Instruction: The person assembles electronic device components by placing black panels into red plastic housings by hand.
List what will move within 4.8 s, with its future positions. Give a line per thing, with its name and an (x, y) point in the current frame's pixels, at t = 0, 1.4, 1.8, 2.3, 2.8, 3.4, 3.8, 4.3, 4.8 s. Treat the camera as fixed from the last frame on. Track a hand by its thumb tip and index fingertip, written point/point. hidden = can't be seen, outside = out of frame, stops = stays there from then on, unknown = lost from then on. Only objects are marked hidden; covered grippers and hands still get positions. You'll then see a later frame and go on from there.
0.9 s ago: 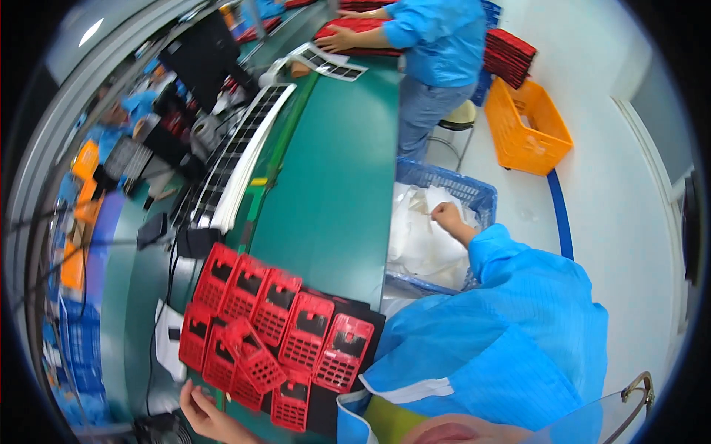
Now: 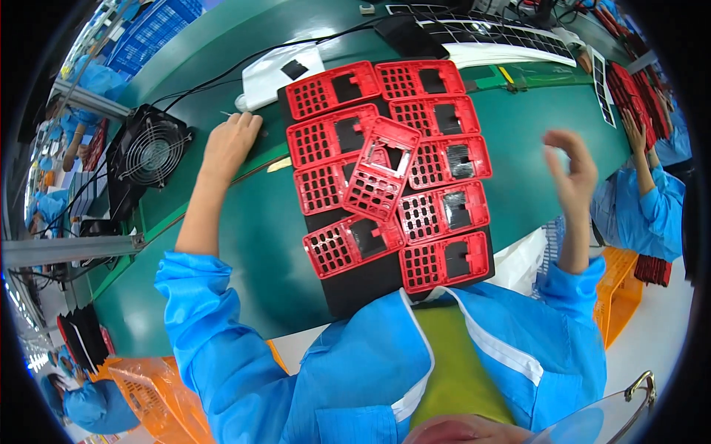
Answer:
red plastic keypad housing: (381, 169) (370, 190) stops
metal tweezers: (235, 117) (313, 185) (322, 182) (319, 176) (322, 174) (325, 176) (321, 171) stops
left hand: (250, 131)/(252, 125) (334, 181)/(336, 168) (342, 179)/(343, 166) (337, 179)/(338, 167) (345, 176)/(346, 163) (350, 179)/(350, 166) (342, 178)/(344, 161) (335, 176)/(339, 161) (334, 176)/(337, 164)
right hand: (542, 149)/(548, 129) (413, 195)/(384, 147) stops

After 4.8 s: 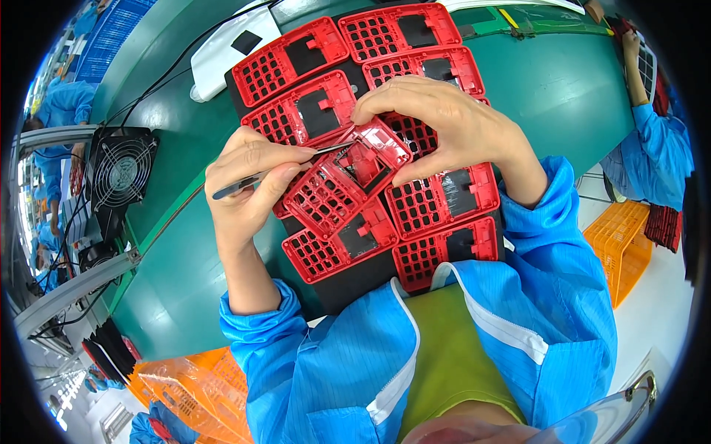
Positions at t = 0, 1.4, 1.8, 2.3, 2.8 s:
red plastic keypad housing: (347, 178) (344, 277) stops
red plastic keypad housing: (398, 31) (398, 31) (389, 13) (412, 3) (400, 7)
metal tweezers: (282, 169) (148, 161) (213, 121) (210, 116) (211, 124)
left hand: (302, 169)/(304, 154) (140, 146)/(149, 128) (230, 124)/(211, 109) (230, 119)/(211, 106) (227, 124)/(211, 112)
right hand: (398, 175)/(362, 120) (377, 291)/(370, 254) outside outside outside

